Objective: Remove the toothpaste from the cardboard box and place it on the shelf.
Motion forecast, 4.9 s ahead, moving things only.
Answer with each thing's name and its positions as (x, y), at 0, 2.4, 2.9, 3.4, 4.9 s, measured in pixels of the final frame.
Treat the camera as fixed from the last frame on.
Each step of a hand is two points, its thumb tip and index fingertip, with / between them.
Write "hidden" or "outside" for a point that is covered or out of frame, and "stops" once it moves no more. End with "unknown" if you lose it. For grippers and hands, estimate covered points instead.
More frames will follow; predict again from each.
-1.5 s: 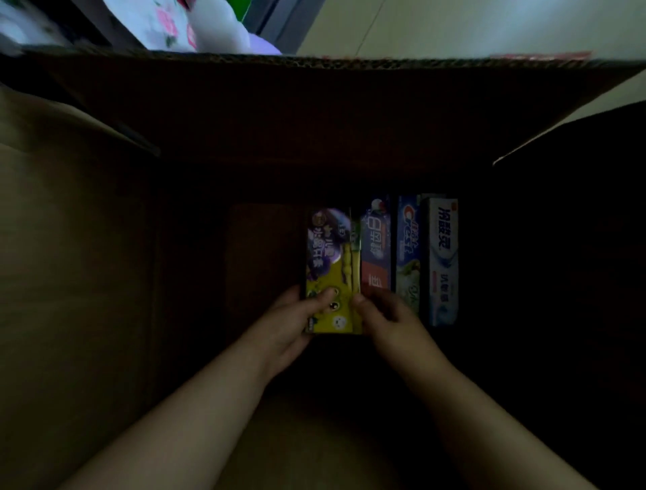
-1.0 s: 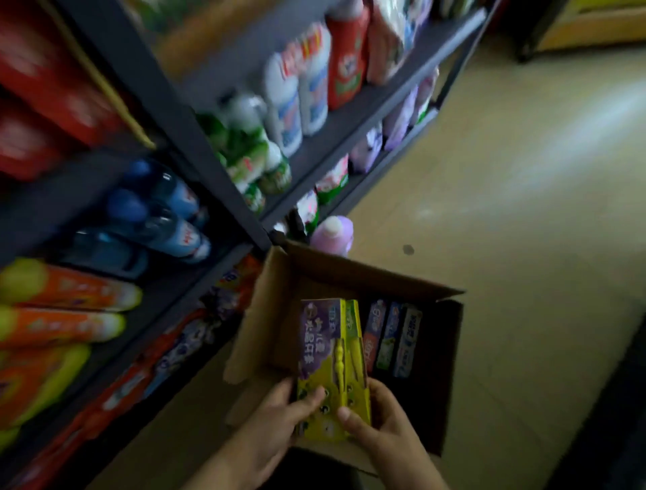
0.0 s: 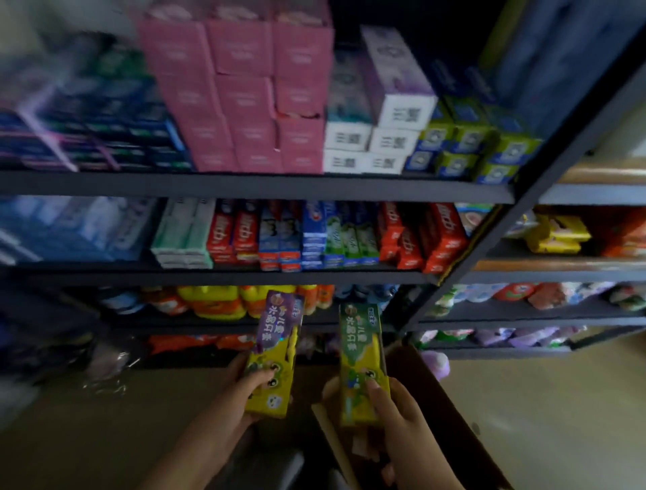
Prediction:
purple and yellow children's toothpaste box: (275, 354) hidden hidden outside outside
green and yellow children's toothpaste box: (362, 364) hidden hidden outside hidden

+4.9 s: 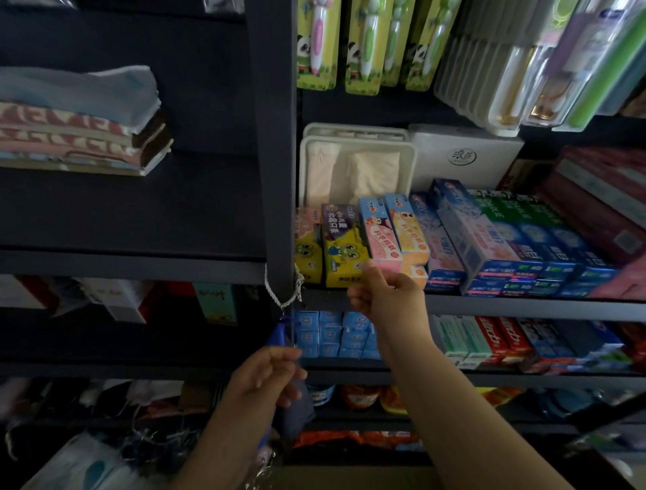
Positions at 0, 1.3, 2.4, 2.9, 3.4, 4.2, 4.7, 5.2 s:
left hand: (284, 364)/(301, 361) (508, 478)/(517, 489) outside outside outside outside outside outside
right hand: (367, 261)/(359, 277) outside outside outside outside outside outside outside

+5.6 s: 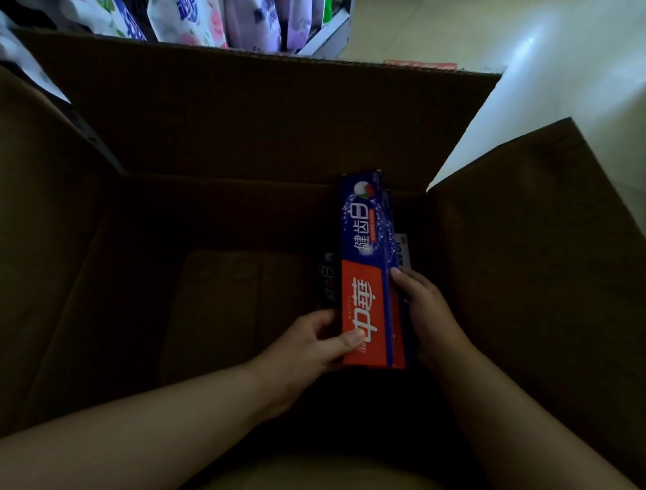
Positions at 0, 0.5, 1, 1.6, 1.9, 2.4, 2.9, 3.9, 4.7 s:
red and blue Zhonghua toothpaste box: (395, 288) (390, 312) (391, 327) (398, 329) (397, 333) (388, 318) hidden hidden hidden
red and blue Zhonghua toothpaste box: (364, 269) (379, 272) (375, 279) (382, 276) (380, 277) (364, 271) hidden hidden hidden
red and blue Zhonghua toothpaste box: (327, 288) (327, 288) (325, 308) (324, 307) (316, 311) (275, 288) hidden hidden hidden
left hand: (364, 333)/(361, 312) (332, 299)/(343, 313) (333, 345)/(328, 331) (330, 348)/(308, 318) (320, 350)/(302, 327) (287, 329)/(279, 323) unknown
right hand: (387, 267)/(379, 268) (370, 279)/(389, 257) (364, 288)/(393, 259) (374, 281)/(397, 259) (375, 285)/(398, 260) (356, 275)/(358, 270) unknown

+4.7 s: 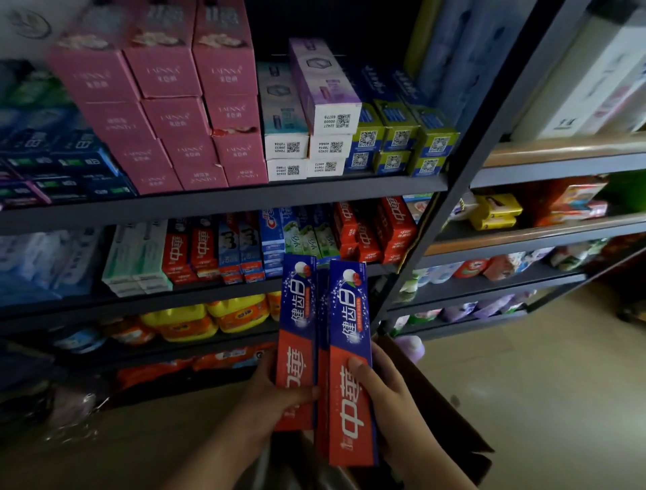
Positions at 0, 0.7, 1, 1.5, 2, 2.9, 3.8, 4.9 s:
red and blue Zhonghua toothpaste box: (324, 359) (363, 389) (360, 380) (329, 374) (318, 367) (325, 316) (317, 282) (318, 276)
red and blue Zhonghua toothpaste box: (350, 359) (402, 399) (406, 393) (374, 382) (377, 385) (387, 238) (371, 233) (370, 222)
red and blue Zhonghua toothpaste box: (298, 341) (315, 363) (319, 364) (313, 387) (302, 386) (301, 339) (294, 313) (294, 309)
left hand: (334, 404)/(307, 349) (333, 402)/(317, 361) (334, 376)/(322, 345) (344, 376)/(332, 356) (328, 376)/(315, 360) (327, 326)/(320, 322) (316, 301)/(309, 301) (319, 294)/(313, 300)
right hand: (349, 373)/(351, 344) (392, 440)/(369, 346) (388, 430)/(370, 345) (352, 383)/(353, 360) (364, 436)/(366, 363) (388, 257)/(398, 247) (374, 245)/(388, 260) (374, 244)/(370, 252)

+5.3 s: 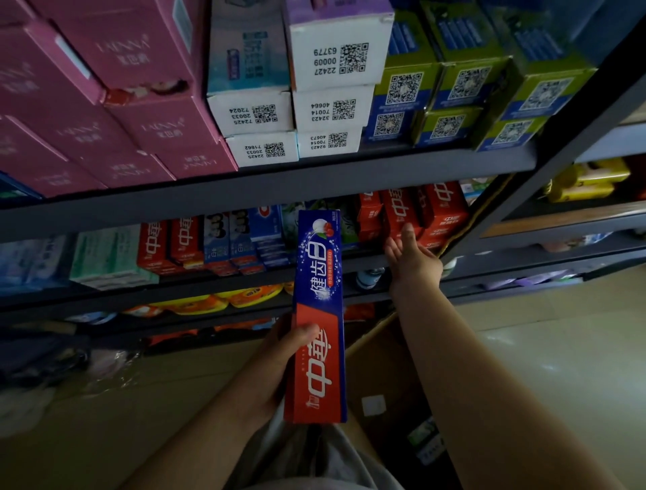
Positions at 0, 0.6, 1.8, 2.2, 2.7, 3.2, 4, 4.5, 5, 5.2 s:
red and blue Zhonghua toothpaste box: (319, 313) (338, 310) (411, 213) (407, 202) (406, 202) (394, 212) stops
red and blue Zhonghua toothpaste box: (397, 219) (389, 234) stops
red and blue Zhonghua toothpaste box: (292, 338) (312, 318) (310, 320) (305, 322) (305, 327) (327, 317) (429, 213) (422, 200) stops
left hand: (326, 323)/(319, 319) (341, 314)/(329, 306) (307, 307)/(303, 312) (303, 310)/(299, 313) (299, 316)/(297, 320) (325, 305)/(324, 301) (308, 308)/(317, 301) (301, 314)/(312, 309) (293, 318)/(304, 313) (290, 321)/(301, 317)

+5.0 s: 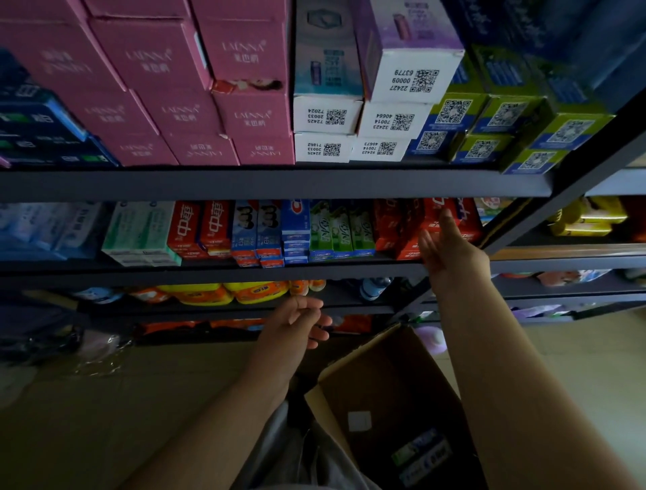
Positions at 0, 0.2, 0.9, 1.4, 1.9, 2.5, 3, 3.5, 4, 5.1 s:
red and blue Zhonghua toothpaste box: (437, 214) (436, 215) (428, 199) hidden hidden hidden hidden hidden hidden hidden
blue and green Crest toothpaste box: (415, 447) (415, 447) (415, 447) (415, 447) (415, 447) (415, 447) (411, 438) (414, 444) (416, 453) outside
left hand: (314, 309)/(325, 306) (311, 312)/(321, 309) (395, 404)/(404, 409) (400, 456)/(400, 457) (394, 434)/(397, 438) (412, 456)/(413, 447) (407, 446)/(402, 435) (412, 455)/(410, 440) (409, 460)/(409, 446) (409, 447)/(406, 435)
right hand: (473, 244)/(424, 246) (473, 237)/(437, 250) outside outside (419, 461)/(420, 457) (432, 457)/(429, 452) (427, 456)/(423, 451) (425, 459)/(423, 453) (428, 461)/(426, 454) outside

